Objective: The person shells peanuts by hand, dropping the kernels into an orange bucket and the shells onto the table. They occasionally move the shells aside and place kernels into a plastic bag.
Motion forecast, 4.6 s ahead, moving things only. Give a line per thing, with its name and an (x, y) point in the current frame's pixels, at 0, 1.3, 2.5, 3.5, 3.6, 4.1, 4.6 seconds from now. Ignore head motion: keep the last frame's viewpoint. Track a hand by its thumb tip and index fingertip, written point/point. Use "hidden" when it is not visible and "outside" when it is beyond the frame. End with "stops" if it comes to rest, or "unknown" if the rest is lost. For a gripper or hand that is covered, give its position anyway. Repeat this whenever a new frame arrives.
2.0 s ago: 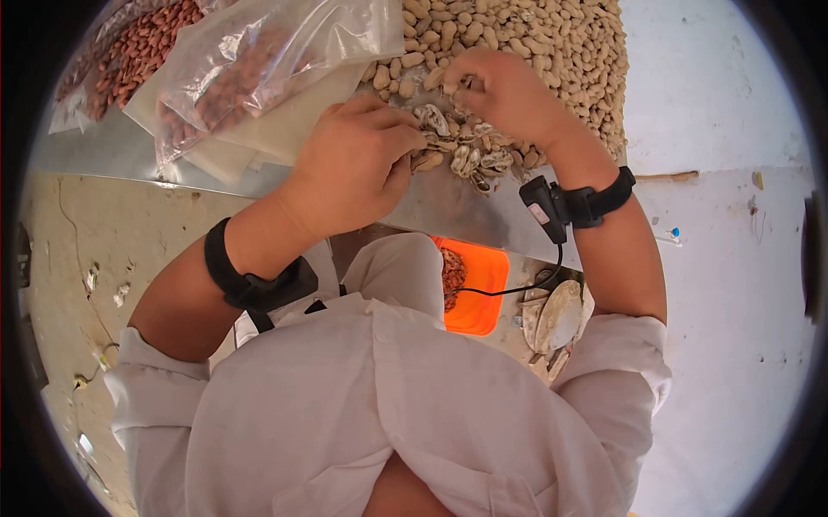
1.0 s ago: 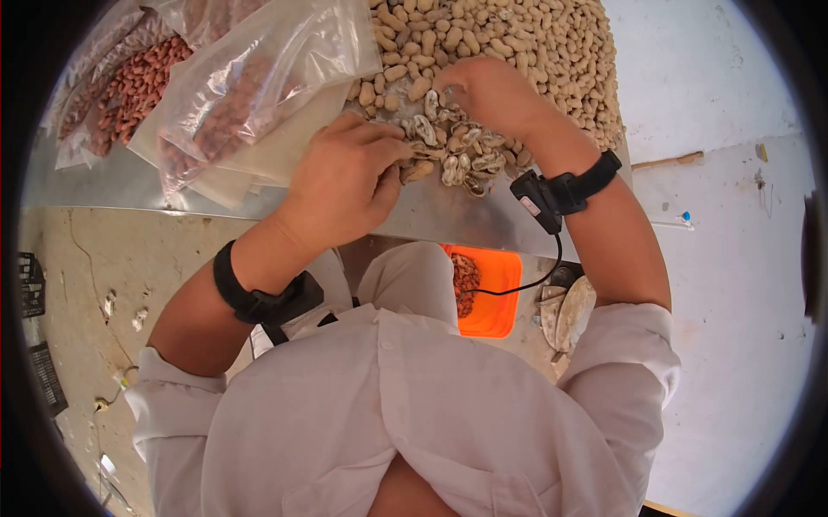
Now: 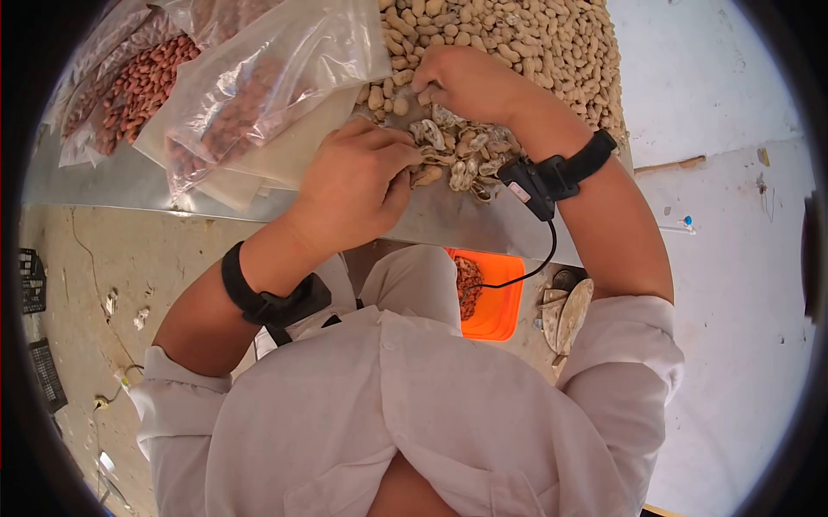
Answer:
bunch of empty peanut shells: (463, 150) (463, 150) (463, 150) (463, 150) (463, 150) (444, 151) (452, 160)
right hand: (433, 91)/(423, 84) (519, 108)/(502, 100) (530, 161)/(526, 148) (503, 115)/(484, 95) (498, 116)/(475, 92) (460, 129)/(449, 97) (470, 169)/(465, 114)

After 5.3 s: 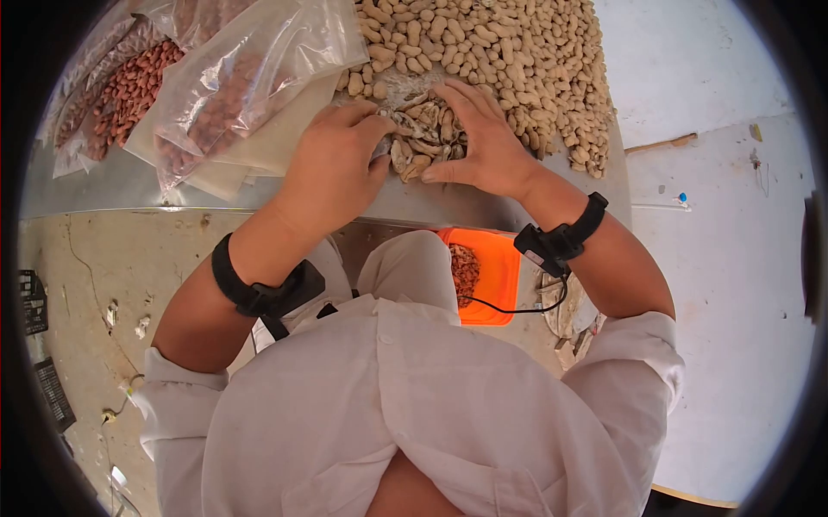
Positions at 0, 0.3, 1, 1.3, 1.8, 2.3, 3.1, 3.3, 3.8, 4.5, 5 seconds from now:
bunch of empty peanut shells: (423, 134) (424, 139) (426, 133) (441, 134) (497, 113) (595, 273) hidden hidden hidden hidden hidden
peanut shell scraps: hidden hidden hidden (392, 139) (392, 139) (392, 139) (392, 139) (392, 139) (385, 129) (384, 100) (385, 99)
left hand: (376, 149)/(390, 124) (396, 154)/(409, 130) (367, 145)/(376, 126) (374, 148)/(386, 130) (376, 152)/(387, 132) (383, 153)/(392, 134) (371, 144)/(388, 122) (364, 148)/(377, 129) (359, 145)/(363, 126) stops
right hand: (426, 179)/(442, 86) (414, 183)/(413, 93) (427, 146)/(426, 119) (437, 138)/(434, 119) (480, 117)/(483, 96) (590, 273)/(593, 264) (523, 304)/(524, 300) (555, 272)/(553, 263) (411, 146)/(411, 83) (381, 116)/(384, 97) (390, 113)/(399, 103)

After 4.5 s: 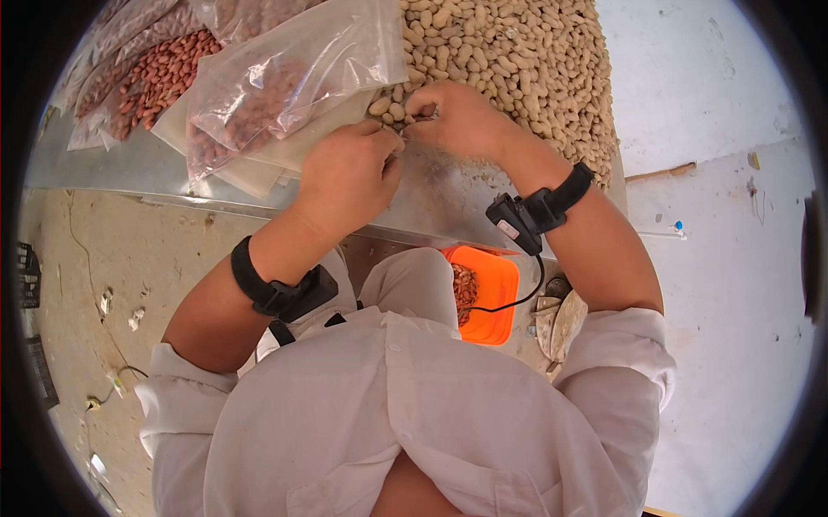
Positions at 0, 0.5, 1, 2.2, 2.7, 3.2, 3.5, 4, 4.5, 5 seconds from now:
peanut shell scraps: (414, 120) (415, 119) (518, 127) hidden hidden hidden hidden hidden hidden hidden
peanut pod: hidden hidden hidden hidden hidden hidden (519, 116) (500, 96) (509, 86) (504, 85)
left hand: (390, 160)/(394, 149) (393, 162)/(396, 149) (396, 162)/(398, 146) (447, 168)/(466, 152) (509, 206)/(507, 203) (512, 85)/(510, 78) (499, 80)/(503, 72) (487, 92)/(490, 76) (500, 107)/(497, 94) (531, 92)/(515, 72)
right hand: (411, 135)/(414, 117) (419, 133)/(427, 124) (506, 142)/(509, 137) (549, 306)/(549, 304) (584, 201)/(591, 159) (514, 156)/(522, 115) (520, 130)/(519, 106) (505, 106)/(498, 89) (521, 90)/(512, 80) (515, 90)/(496, 92)

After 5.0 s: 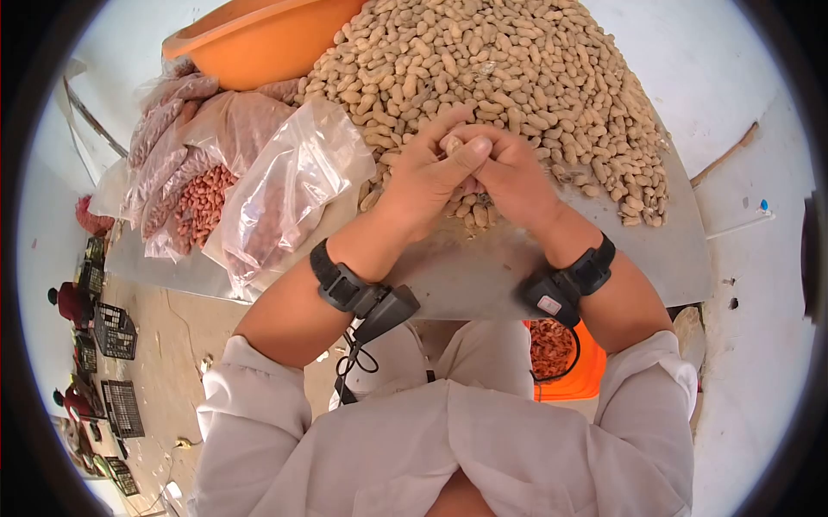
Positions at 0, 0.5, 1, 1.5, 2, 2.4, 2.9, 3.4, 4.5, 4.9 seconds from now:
peanut pod: (453, 145) (445, 145) (449, 139) (456, 133) (465, 132) (463, 130) (462, 125) (457, 124) hidden hidden
left hand: (477, 141)/(472, 120) (469, 134)/(475, 129) (478, 133)/(471, 115) (463, 129)/(473, 121) (458, 129)/(467, 115) (462, 133)/(467, 126) (454, 131)/(464, 125) (440, 126)/(460, 122) (420, 116)/(434, 105) (422, 117)/(436, 110)
right hand: (459, 148)/(449, 156) (448, 153)/(442, 161) (454, 158)/(441, 147) (457, 148)/(446, 144) (480, 133)/(464, 125) (471, 140)/(466, 136) (473, 135)/(466, 138) (475, 136)/(464, 126) (470, 155)/(468, 147) (450, 180)/(457, 172)

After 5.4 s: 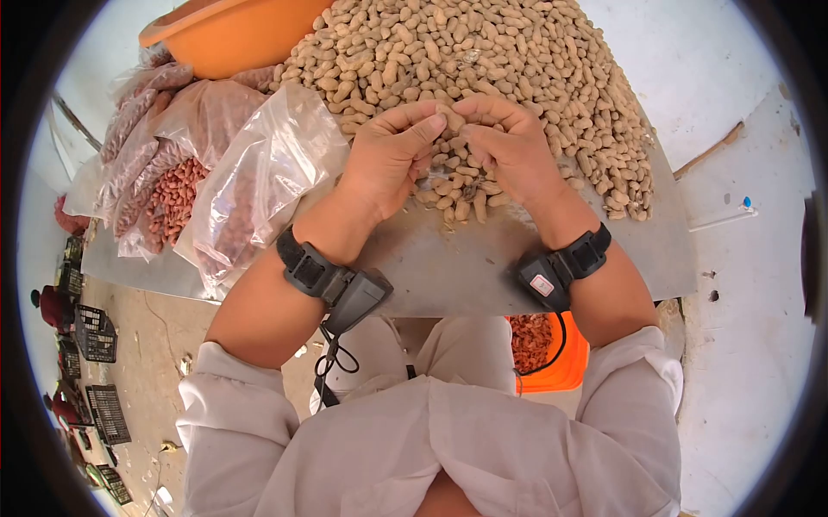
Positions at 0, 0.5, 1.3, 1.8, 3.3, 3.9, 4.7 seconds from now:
left hand: (438, 117)/(444, 110) (442, 121)/(445, 119) (426, 118)/(442, 111) (419, 113)/(431, 116) (442, 120)/(450, 112) (446, 123)/(446, 121) (443, 115)/(445, 115)
right hand: (466, 128)/(455, 110) (448, 133)/(451, 121) (445, 122)/(440, 113) (477, 102)/(460, 102) (457, 125)/(449, 118) (446, 134)/(448, 134) (453, 121)/(443, 126)

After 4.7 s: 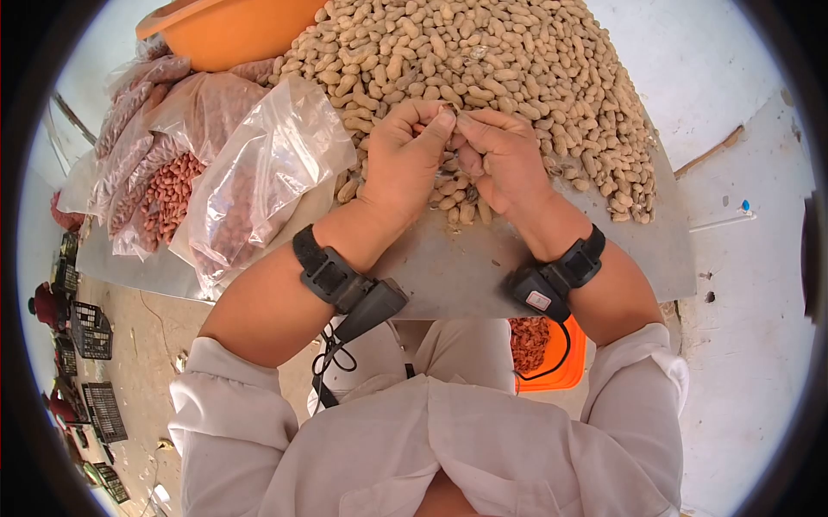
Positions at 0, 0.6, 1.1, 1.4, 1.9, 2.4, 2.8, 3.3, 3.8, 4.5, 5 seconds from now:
peanut pod: (450, 111) (456, 104) (436, 129) (458, 108) (586, 234) hidden hidden hidden hidden hidden hidden
peanut pod: hidden hidden hidden hidden hidden hidden hidden (544, 157) (452, 95) (450, 104) (451, 103)
left hand: (453, 113)/(455, 112) (432, 110)/(449, 110) (426, 117)/(433, 126) (445, 115)/(450, 138) (411, 91)/(435, 113) (412, 94)/(434, 113) (412, 95)/(430, 108) (423, 102)/(439, 107) (441, 110)/(452, 103) (446, 118)/(446, 112) (446, 118)/(448, 115)
right hand: (463, 120)/(452, 123) (461, 115)/(456, 114) (453, 131)/(449, 117) (468, 120)/(466, 111) (591, 231)/(589, 227) (594, 355)/(596, 350) (602, 356)/(601, 345) (550, 163)/(539, 148) (457, 99)/(455, 95) (464, 112)/(455, 104) (466, 113)/(458, 103)

